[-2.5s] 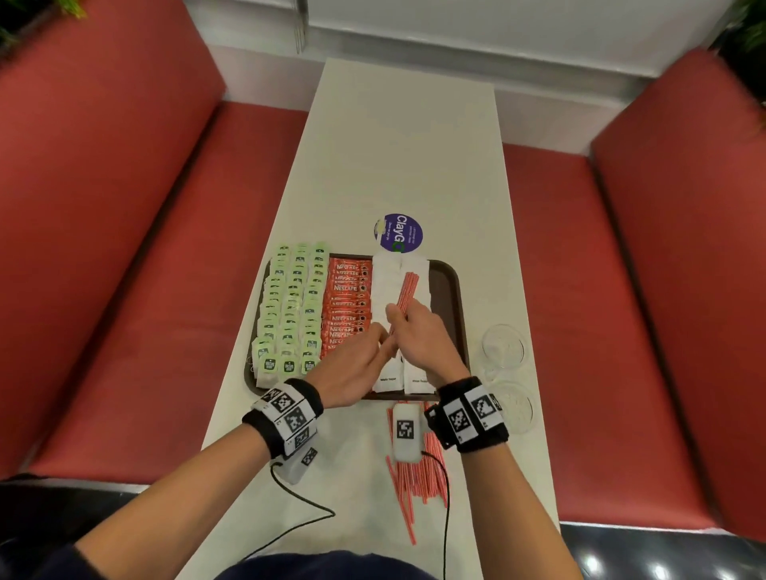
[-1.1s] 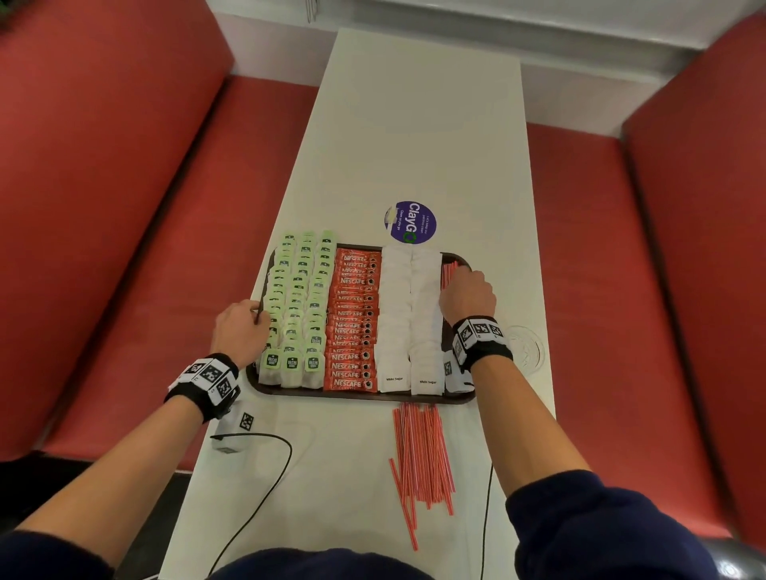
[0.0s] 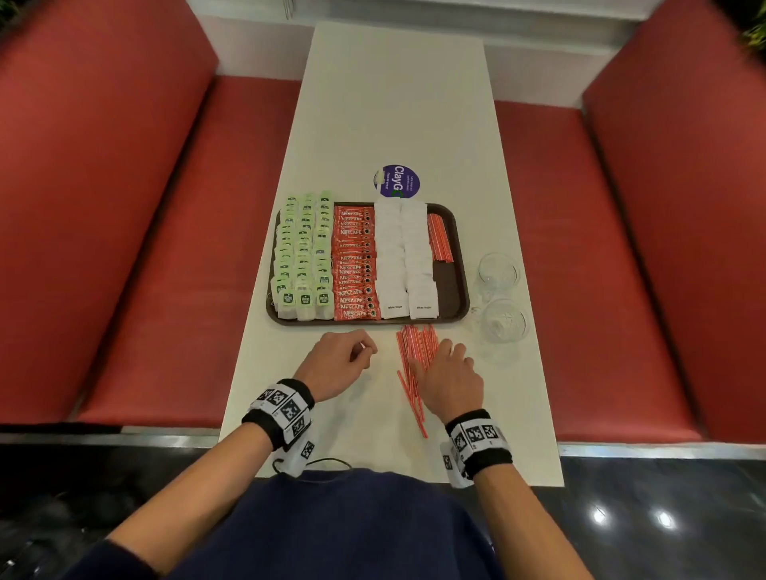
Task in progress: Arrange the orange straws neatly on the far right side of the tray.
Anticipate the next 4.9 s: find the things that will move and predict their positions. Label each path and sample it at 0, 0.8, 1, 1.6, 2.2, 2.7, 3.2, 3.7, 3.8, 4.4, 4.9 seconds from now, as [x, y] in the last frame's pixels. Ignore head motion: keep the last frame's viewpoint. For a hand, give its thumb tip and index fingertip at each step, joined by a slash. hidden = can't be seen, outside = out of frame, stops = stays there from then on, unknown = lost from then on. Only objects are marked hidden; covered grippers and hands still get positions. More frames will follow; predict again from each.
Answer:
bunch of orange straws: [415, 356] [374, 322] [361, 314] [342, 313] [362, 322] [378, 330] [442, 266] [448, 285] stops
left hand: [365, 351]/[374, 355] [377, 312]/[388, 323] [370, 311]/[382, 308] [375, 303]/[368, 321] [375, 339]/[376, 347] [395, 335]/[383, 351] [396, 300]/[393, 267] [371, 326]/[374, 319] stops
right hand: [416, 357]/[445, 352] [387, 347]/[386, 332] [365, 350]/[375, 317] [380, 312]/[379, 297] [360, 346]/[346, 319] [387, 327]/[377, 319] [452, 270]/[450, 264] [451, 306]/[451, 309] [451, 310]/[449, 310] [450, 300]/[456, 293] [463, 293]/[457, 293]

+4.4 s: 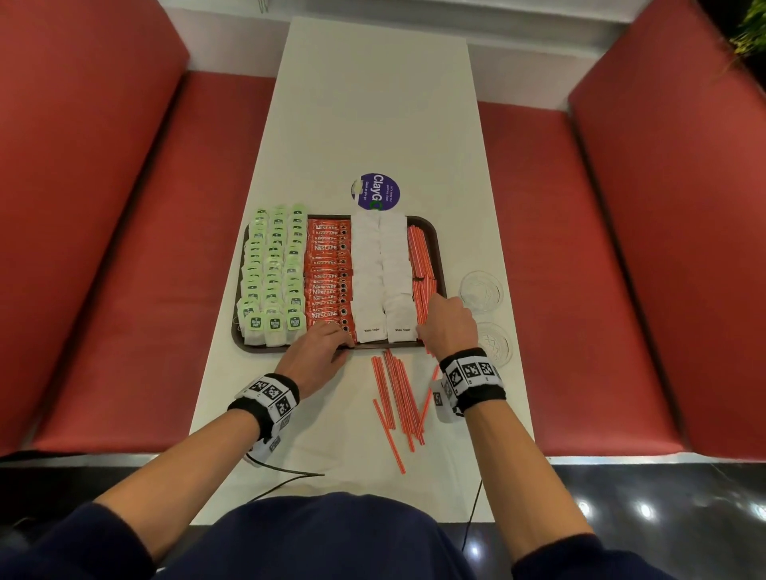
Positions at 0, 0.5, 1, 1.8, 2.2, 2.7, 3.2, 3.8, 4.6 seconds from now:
bunch of orange straws: [399, 397] [399, 397] [399, 397] [399, 397] [397, 398] [375, 392] [372, 381] [343, 367] [335, 364]
left hand: [345, 352]/[349, 345] [345, 352]/[350, 345] [344, 350]/[350, 345] [348, 355]/[354, 347] [387, 429]/[389, 355] [341, 396]/[355, 357] [325, 376]/[331, 372] [361, 343]/[375, 324] [359, 357]/[355, 360]
right hand: [430, 322]/[436, 315] [443, 315]/[438, 315] [442, 344]/[430, 339] [437, 335]/[429, 342] [410, 389]/[424, 383] [381, 413]/[394, 404] [383, 418]/[387, 407] [348, 383]/[361, 345] [340, 341]/[337, 326]

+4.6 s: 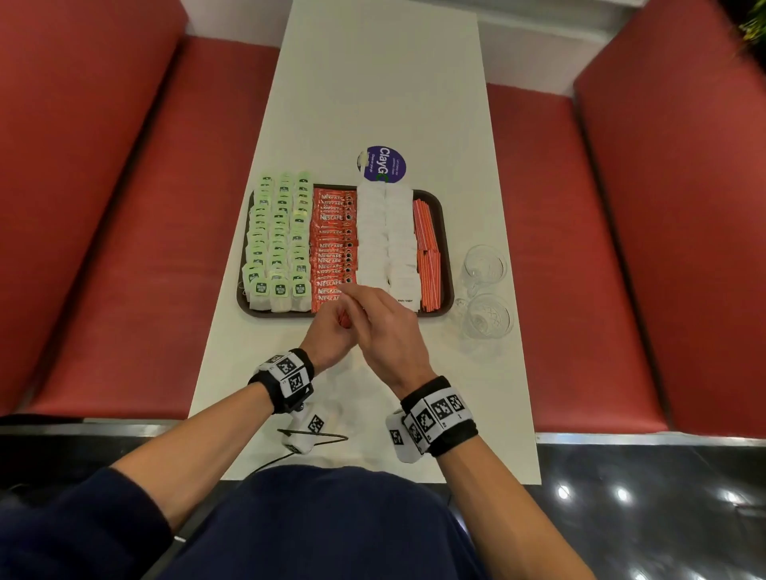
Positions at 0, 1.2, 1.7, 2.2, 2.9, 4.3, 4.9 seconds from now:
bunch of orange straws: [347, 319] hidden hidden hidden [375, 279] [428, 238] [428, 245]
left hand: [367, 321]/[362, 325] [370, 333]/[358, 311] [366, 312]/[373, 313] [364, 333]/[376, 333] [397, 307]/[367, 275] [375, 254]/[382, 281] [368, 257]/[374, 274]
right hand: [350, 301]/[347, 287] [343, 322]/[347, 321] [350, 312]/[346, 304] [356, 339]/[346, 317] [364, 283]/[368, 278] [437, 243]/[443, 235] [434, 255]/[443, 247]

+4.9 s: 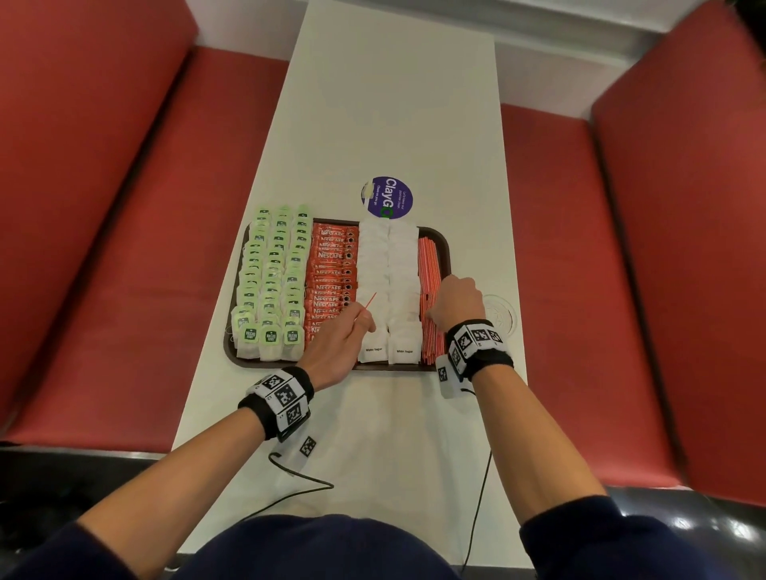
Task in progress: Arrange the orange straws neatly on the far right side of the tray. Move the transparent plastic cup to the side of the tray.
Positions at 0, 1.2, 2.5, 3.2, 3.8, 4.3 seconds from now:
bunch of orange straws: [431, 299] [498, 230] stops
brown tray of sachets: [340, 294] [343, 295] [353, 263] [405, 224] [430, 220] [429, 221]
left hand: [365, 312]/[371, 331] [296, 289]/[298, 285] [288, 331]/[289, 321] [337, 275]/[318, 247] [365, 269]/[344, 245] [388, 293]/[389, 287]
right hand: [438, 302]/[448, 294] [453, 245]/[456, 243] [385, 355]/[373, 338] [427, 294]/[422, 279] [435, 288]/[434, 281] [509, 290]/[510, 281]

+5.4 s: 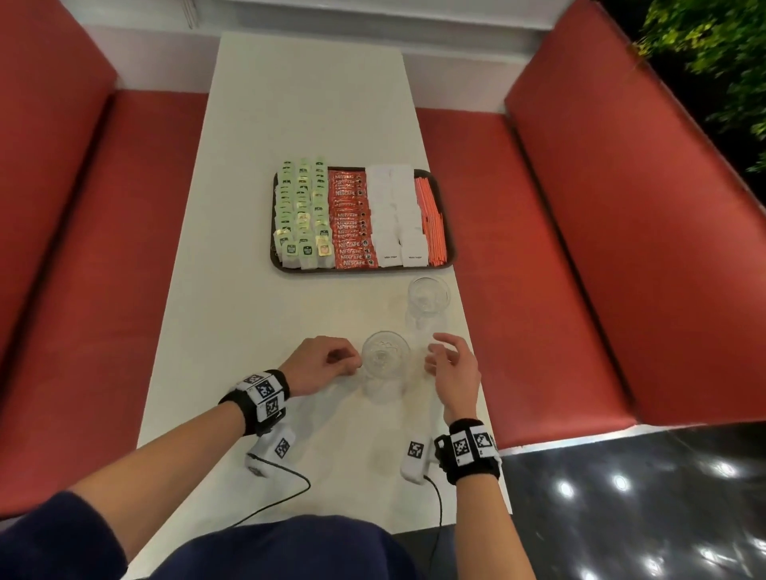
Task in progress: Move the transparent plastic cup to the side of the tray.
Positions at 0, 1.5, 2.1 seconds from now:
transparent plastic cup: [385, 356] [207, 193] [216, 181]
transparent plastic cup: [427, 299] [245, 229] [240, 219]
left hand: [359, 364]/[357, 367] [205, 211]/[205, 219] [204, 203]/[201, 203]
right hand: [439, 348]/[436, 338] [241, 254]/[238, 257] [252, 247]/[267, 197]

